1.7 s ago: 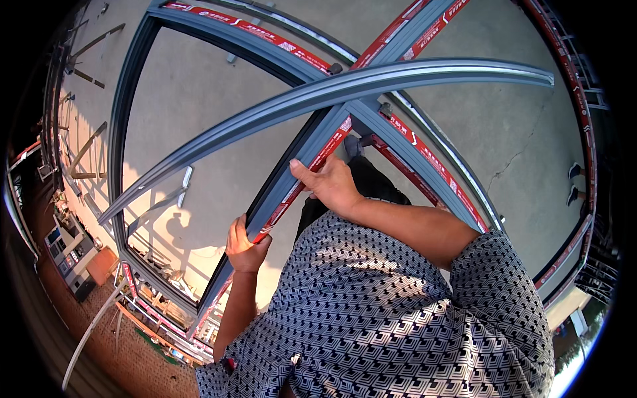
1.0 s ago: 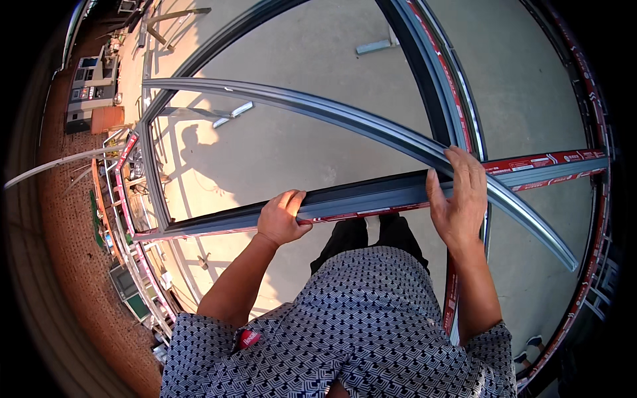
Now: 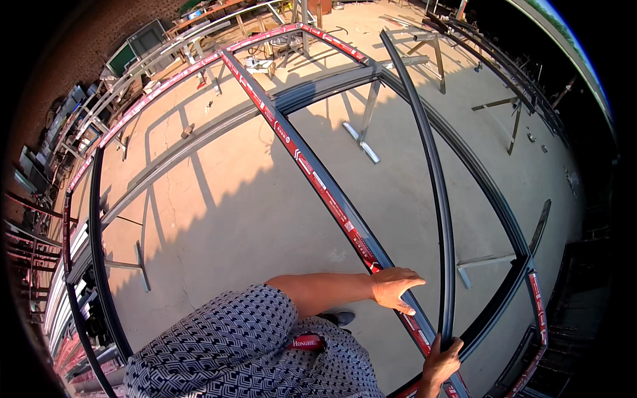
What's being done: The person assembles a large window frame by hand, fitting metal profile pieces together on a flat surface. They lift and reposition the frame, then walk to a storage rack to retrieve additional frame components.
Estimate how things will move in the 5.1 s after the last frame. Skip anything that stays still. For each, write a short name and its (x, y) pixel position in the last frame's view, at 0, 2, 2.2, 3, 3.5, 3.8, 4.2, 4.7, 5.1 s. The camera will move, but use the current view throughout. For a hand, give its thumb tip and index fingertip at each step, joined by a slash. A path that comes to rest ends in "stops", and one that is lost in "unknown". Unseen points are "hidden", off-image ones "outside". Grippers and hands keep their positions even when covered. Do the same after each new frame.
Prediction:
long grey metal profile strip with red protective tape: (446, 244) (50, 192) (73, 249) (136, 272) (156, 258) (168, 245) (176, 250) (128, 225) (136, 248)
left hand: (410, 313)/(422, 281) (25, 188)/(33, 183) (40, 265)/(44, 255) (80, 331)/(85, 326) (85, 329)/(90, 327) (86, 326)/(95, 330) (96, 337)/(105, 339) (98, 337)/(102, 334) (114, 347)/(117, 344)
right hand: (440, 337)/(453, 340) (171, 142)/(174, 141) (156, 163)/(162, 165) (108, 185)/(112, 187) (105, 149)/(111, 149) (106, 148)/(111, 147) (112, 146)/(116, 145) (132, 150)/(139, 143) (127, 172)/(135, 173)

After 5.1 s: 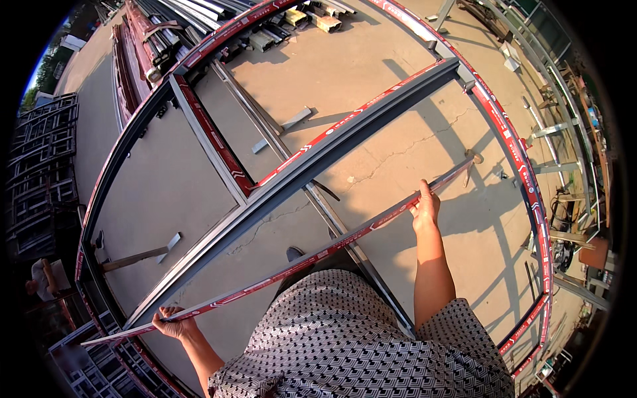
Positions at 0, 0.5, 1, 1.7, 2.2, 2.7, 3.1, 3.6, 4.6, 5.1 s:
long grey metal profile strip with red protective tape: (294, 269) (270, 227) (284, 208) (278, 204) (253, 221) (258, 213) (265, 208) (253, 222) (244, 209) (305, 185)
left hand: (154, 310)/(161, 311) (173, 298)/(179, 294) (193, 279)/(199, 275) (191, 269)/(202, 262) (194, 259)/(210, 256) (199, 245)/(223, 242) (198, 242)/(225, 240) (199, 249)/(224, 253) (292, 192)/(280, 163) (327, 177)/(311, 144)
right hand: (421, 179)/(420, 184) (407, 103)/(401, 113) (390, 103)/(389, 117) (394, 96)/(391, 111) (374, 100)/(378, 113) (384, 96)/(376, 110) (386, 99)/(380, 113) (371, 116)/(377, 130) (361, 127)/(366, 147) (355, 133)/(360, 154)

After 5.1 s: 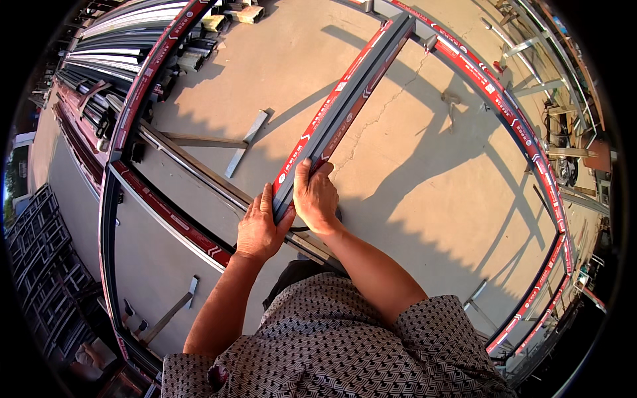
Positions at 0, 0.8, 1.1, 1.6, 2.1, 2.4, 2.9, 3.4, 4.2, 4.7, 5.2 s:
long grey metal profile strip with red protective tape: (275, 231) (281, 223) (284, 217) (293, 200) (297, 194) (294, 196) (287, 207) (283, 218) (242, 275) (235, 278) (241, 267)
left hand: (293, 214)/(265, 184) (308, 198)/(279, 165) (353, 126)/(325, 105) (355, 122)/(335, 103) (350, 126)/(336, 104) (356, 126)/(340, 106) (352, 123)/(338, 104) (355, 124)/(337, 103) (271, 249)/(244, 228) (277, 240)/(252, 225) (281, 230)/(257, 227)
right hand: (303, 160)/(318, 172) (378, 62)/(390, 65) (378, 63)/(392, 66) (389, 52)/(400, 58) (397, 26)/(414, 30) (404, 28)/(417, 30) (388, 30)/(408, 31) (364, 66)/(393, 60) (370, 57)/(395, 52) (436, 91)/(459, 89) (262, 184)/(268, 158)

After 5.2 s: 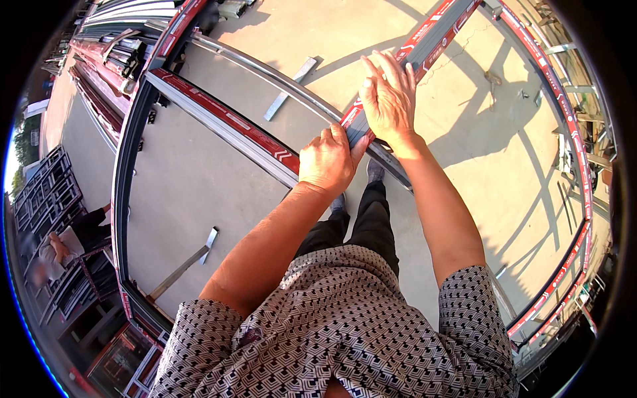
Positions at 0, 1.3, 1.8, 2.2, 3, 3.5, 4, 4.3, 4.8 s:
long grey metal profile strip with red protective tape: (309, 184) (294, 214) (294, 210) (288, 217) (277, 246) (269, 266) (262, 272) (277, 248) (266, 236)
left hand: (366, 142)/(335, 137) (289, 226)/(265, 230) (292, 221)/(267, 231) (290, 218)/(271, 225) (220, 281)/(227, 289) (216, 278)/(225, 286) (217, 279)/(227, 286) (193, 365)/(187, 363) (187, 327)/(181, 319)
right hand: (363, 81)/(367, 61) (348, 92)/(359, 96) (350, 89)/(356, 88) (267, 221)/(276, 210) (267, 195)/(288, 183) (234, 255)/(251, 240) (231, 251)/(247, 241) (236, 245)/(249, 232) (235, 237)/(249, 222)

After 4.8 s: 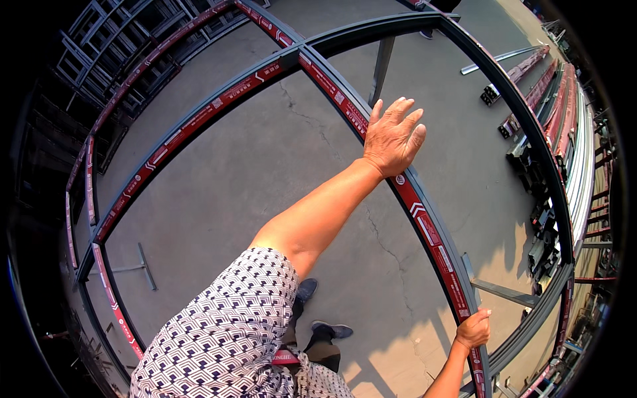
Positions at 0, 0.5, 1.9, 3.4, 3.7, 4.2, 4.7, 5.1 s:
long grey metal profile strip with red protective tape: (472, 333) (463, 324) (445, 239) (390, 157) (385, 150) (390, 150) (396, 154) (408, 164)
left hand: (422, 127)/(418, 108) (359, 70)/(358, 59) (364, 93)/(360, 101) (357, 73)/(352, 77) (353, 70)/(341, 75) (352, 74)/(340, 78) (345, 66)/(335, 71) (341, 65)/(328, 72)
right hand: (488, 310)/(478, 310) (486, 319)/(477, 319) (391, 174)/(414, 172) (411, 181)/(423, 188) (409, 178)/(421, 187) (408, 184)/(422, 193) (405, 180)/(420, 191) (394, 171)/(411, 184)

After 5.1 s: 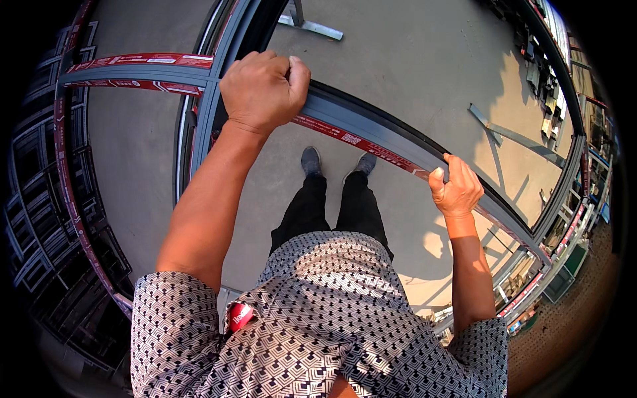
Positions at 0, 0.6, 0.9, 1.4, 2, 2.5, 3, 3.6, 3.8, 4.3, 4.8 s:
long grey metal profile strip with red protective tape: (463, 196) (480, 203) (470, 197) (465, 195) (431, 182) (415, 169) (412, 166) (399, 159) (403, 162) (415, 172) (431, 181)
left hand: (295, 61)/(282, 79) (270, 71)/(250, 70) (256, 99)/(266, 107) (247, 83)/(263, 91) (265, 85)/(290, 100) (278, 93)/(300, 109) (278, 96)/(301, 114) (252, 93)/(297, 116) (253, 94)/(296, 119) (253, 89)/(295, 115) (239, 82)/(283, 98)
right hand: (434, 164)/(448, 157) (428, 152)/(443, 158) (428, 154)/(441, 155) (434, 154)/(442, 146) (388, 135)/(401, 118) (353, 125)/(373, 105) (354, 128)/(375, 108) (352, 130)/(375, 108) (352, 130)/(375, 109) (350, 127)/(369, 105) (340, 125)/(358, 108)

